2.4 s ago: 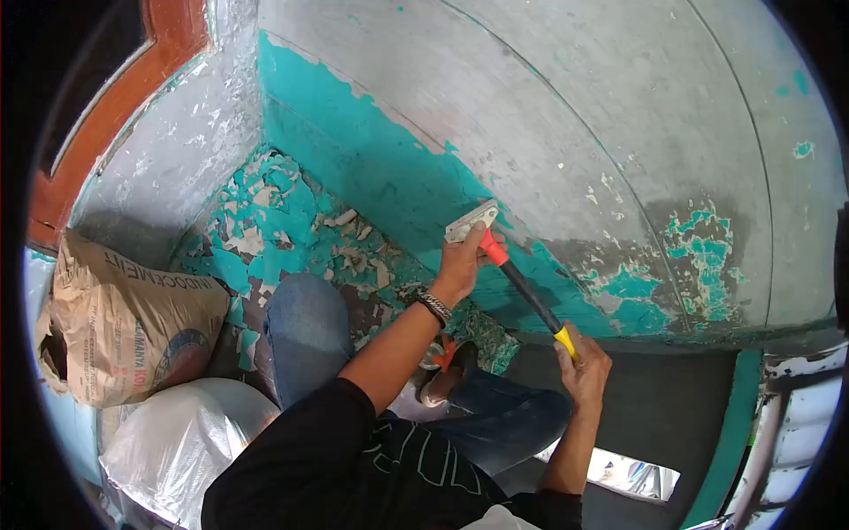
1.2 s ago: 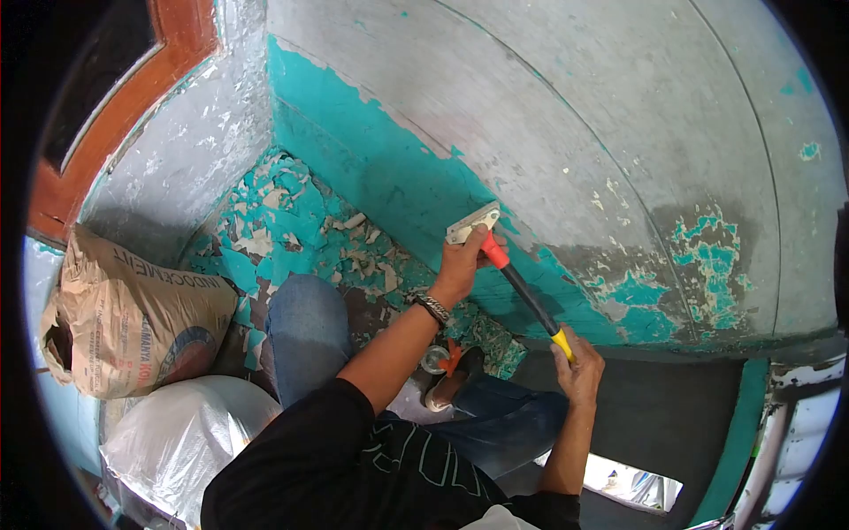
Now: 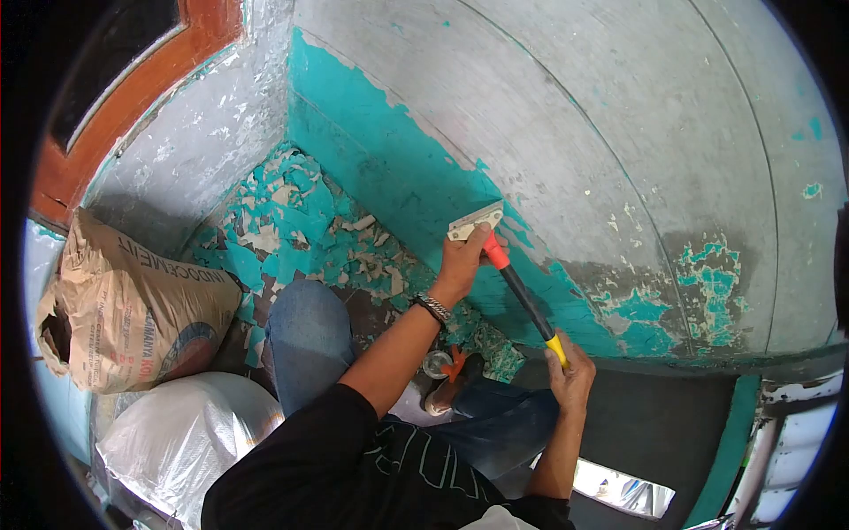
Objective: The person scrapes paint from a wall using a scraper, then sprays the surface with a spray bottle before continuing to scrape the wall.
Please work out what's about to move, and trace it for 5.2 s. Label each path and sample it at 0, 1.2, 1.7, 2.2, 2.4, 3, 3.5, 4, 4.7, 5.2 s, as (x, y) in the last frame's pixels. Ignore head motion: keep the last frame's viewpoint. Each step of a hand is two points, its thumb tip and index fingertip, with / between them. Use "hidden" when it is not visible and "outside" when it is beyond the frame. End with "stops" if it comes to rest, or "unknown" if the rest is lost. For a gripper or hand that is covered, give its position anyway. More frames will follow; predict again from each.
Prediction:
long-handled paint scraper: (516, 285) (500, 261) (535, 301) (544, 278) (528, 256) (498, 246) (542, 285) (429, 222) (548, 292) (477, 219)
left hand: (485, 223)/(494, 220) (460, 194)/(471, 192) (524, 262)/(524, 246) (551, 295)/(546, 264) (538, 274)/(533, 241) (504, 260)/(504, 248) (549, 301)/(545, 292) (434, 218)/(440, 225) (547, 294)/(544, 258) (486, 217)/(485, 193)
right hand: (547, 350)/(558, 329) (535, 326)/(544, 305) (548, 371)/(548, 358) (555, 351)/(546, 343) (543, 334)/(533, 328) (499, 338)/(499, 329) (539, 361)/(532, 356) (456, 297)/(460, 288) (554, 362)/(552, 352) (496, 290)/(501, 276)

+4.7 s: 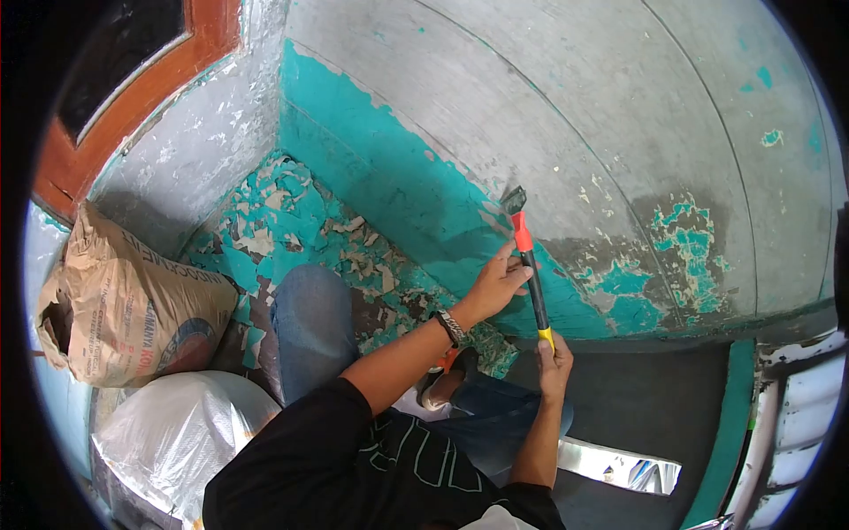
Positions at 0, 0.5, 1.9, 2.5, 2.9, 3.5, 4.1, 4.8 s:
long-handled paint scraper: (531, 269) (458, 203) (514, 279) (509, 273) (508, 269) (496, 269) (509, 272) (519, 268)
left hand: (529, 268)/(524, 236) (465, 198)/(463, 178) (484, 233)/(495, 241) (480, 229)/(490, 237) (478, 225)/(488, 233) (483, 221)/(490, 224) (503, 234)/(505, 233) (510, 249)/(500, 229)
right hand: (543, 338)/(541, 329) (481, 269)/(485, 257) (545, 339)/(554, 320) (540, 331)/(549, 312) (539, 325)/(548, 305) (509, 331)/(516, 316) (523, 333)/(528, 322) (527, 298)/(526, 305)

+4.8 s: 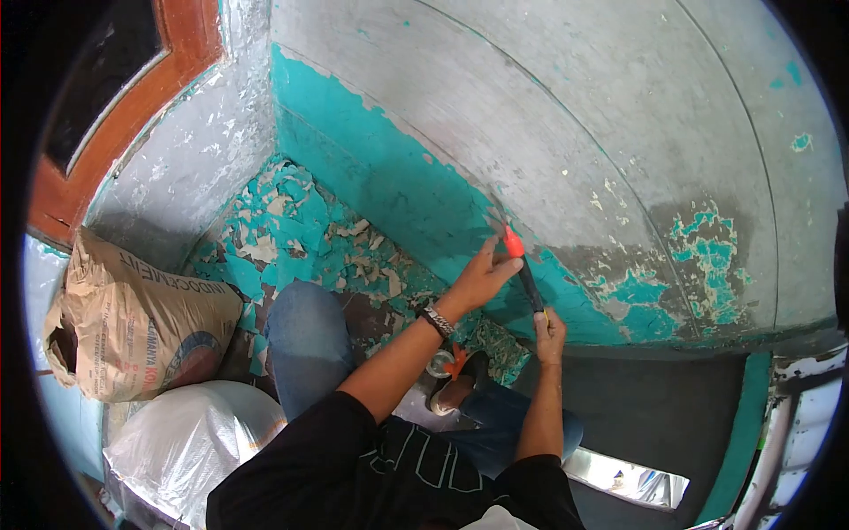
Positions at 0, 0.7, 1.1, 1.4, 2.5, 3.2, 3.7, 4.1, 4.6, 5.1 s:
long-handled paint scraper: (527, 277) (579, 313) (568, 340) (554, 322) (526, 283) (530, 306) (463, 256) (538, 319) (540, 307) (451, 259)
left hand: (517, 259)/(506, 235) (451, 231)/(432, 216) (487, 251)/(489, 253) (499, 277)/(495, 269) (478, 228)/(477, 233) (488, 244)/(488, 248) (412, 201)/(415, 204) (504, 260)/(505, 263) (503, 249)/(502, 253) (403, 192)/(406, 193)
right hand: (536, 307)/(535, 313) (589, 358)/(589, 368) (585, 389)/(596, 387) (574, 372)/(588, 366) (550, 332)/(565, 320) (542, 360)/(554, 338) (493, 316)/(501, 290) (551, 379)/(562, 356) (557, 365)/(566, 343) (481, 327)/(485, 295)

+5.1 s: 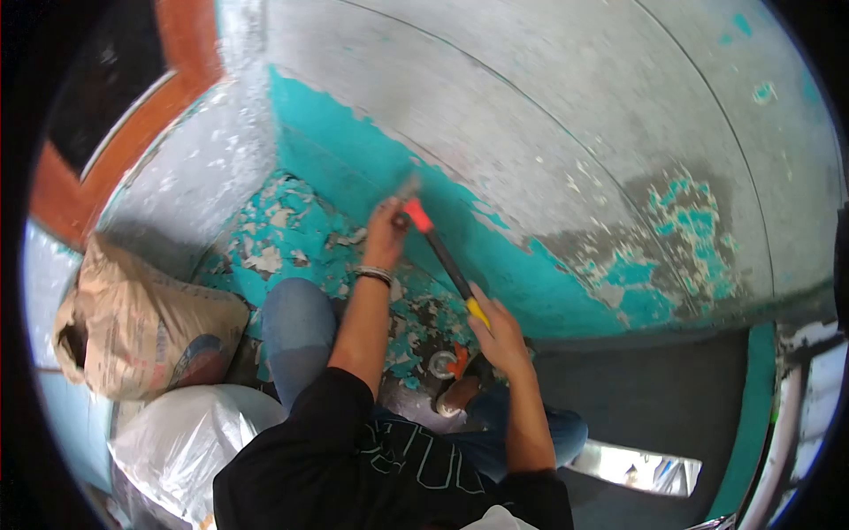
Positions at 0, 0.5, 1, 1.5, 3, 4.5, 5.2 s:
long-handled paint scraper: (442, 253) (483, 274) (473, 257) (530, 291) (542, 257) (466, 202) (449, 186)
left hand: (394, 195)/(398, 195) (487, 271)/(480, 260) (490, 276)/(454, 246) (545, 314)/(513, 278) (525, 219)/(534, 231) (459, 175)/(473, 187) (437, 156)/(448, 166)
right hand: (473, 315)/(476, 284) (505, 352)/(512, 323) (493, 332)/(500, 306) (555, 360)/(561, 335) (568, 304)/(579, 279) (484, 181)/(481, 194) (463, 174)/(457, 183)

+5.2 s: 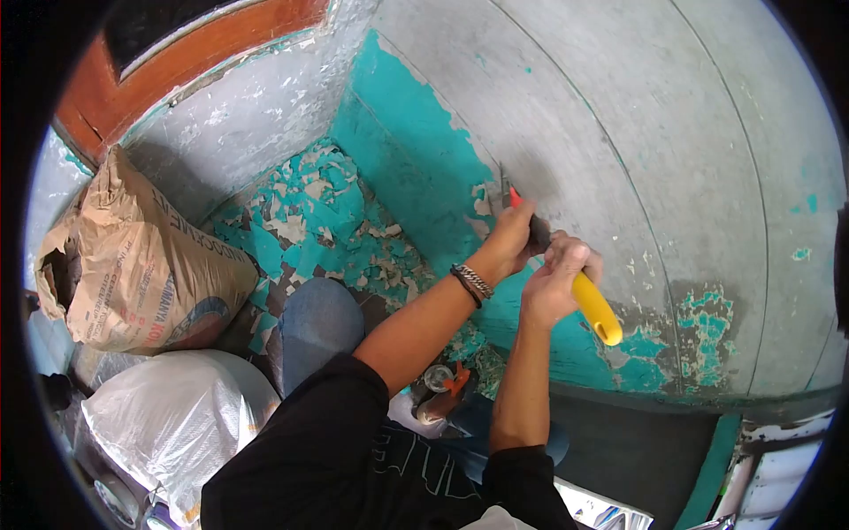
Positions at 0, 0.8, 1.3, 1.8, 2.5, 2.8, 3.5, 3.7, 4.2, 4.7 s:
long-handled paint scraper: (541, 238) (518, 232) (455, 245) (566, 300) (553, 283) (541, 271) (498, 254) (521, 256) (518, 256) (505, 256)
left hand: (526, 199)/(534, 212) (505, 198)/(512, 210) (445, 222)/(454, 230) (550, 259)/(557, 273) (538, 246)/(543, 257) (527, 234)/(533, 249) (500, 221)/(510, 228) (509, 223)/(513, 234) (508, 228)/(512, 241) (497, 227)/(501, 237)
right hand: (577, 245)/(564, 248) (557, 239)/(550, 247) (460, 252)/(462, 249) (614, 375)/(594, 360) (606, 319)/(585, 319) (587, 305)/(567, 304) (537, 257)/(522, 266) (562, 271)/(542, 275) (559, 279)/(539, 279) (527, 263)/(514, 268)

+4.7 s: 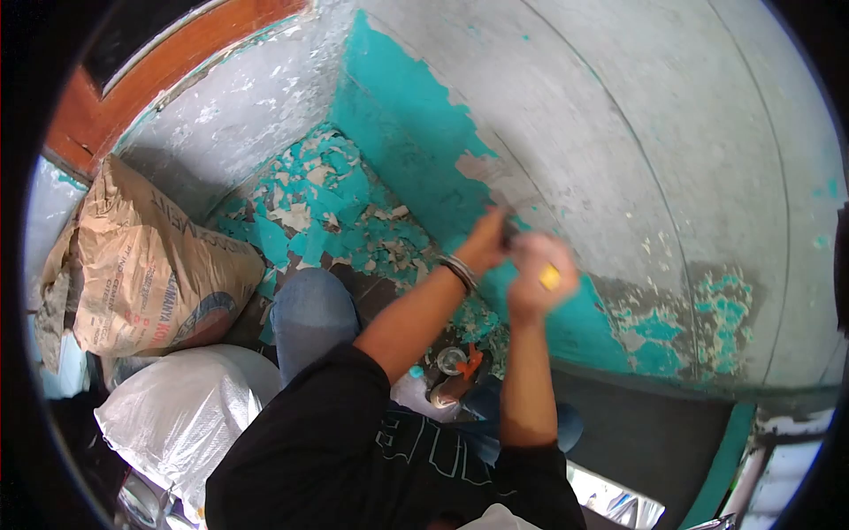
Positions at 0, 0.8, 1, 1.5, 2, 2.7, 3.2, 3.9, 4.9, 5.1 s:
long-handled paint scraper: (511, 236) (609, 317) (576, 296) (591, 308) (568, 282) (571, 289) (583, 289) (560, 271) (444, 335) (430, 348)
spray bottle with orange trigger: (456, 360) (456, 360) (456, 360) (456, 360) (456, 360) (456, 360) (456, 360) (456, 360) (458, 361) (474, 358)
left hand: (503, 205)/(508, 215) (602, 280)/(598, 294) (574, 270)/(573, 281) (582, 277)/(579, 288) (556, 253)/(554, 263) (569, 256)/(565, 266) (586, 253)/(581, 271) (563, 245)/(561, 257) (468, 299)/(465, 299) (452, 314)/(448, 315)
right hand: (532, 244)/(518, 249) (658, 370)/(638, 368) (629, 319)/(614, 325) (637, 359)/(620, 355) (616, 318)/(600, 318) (612, 357)/(593, 349) (643, 350)/(616, 348) (624, 303)/(601, 310) (459, 363)/(467, 351) (485, 358)/(485, 354)

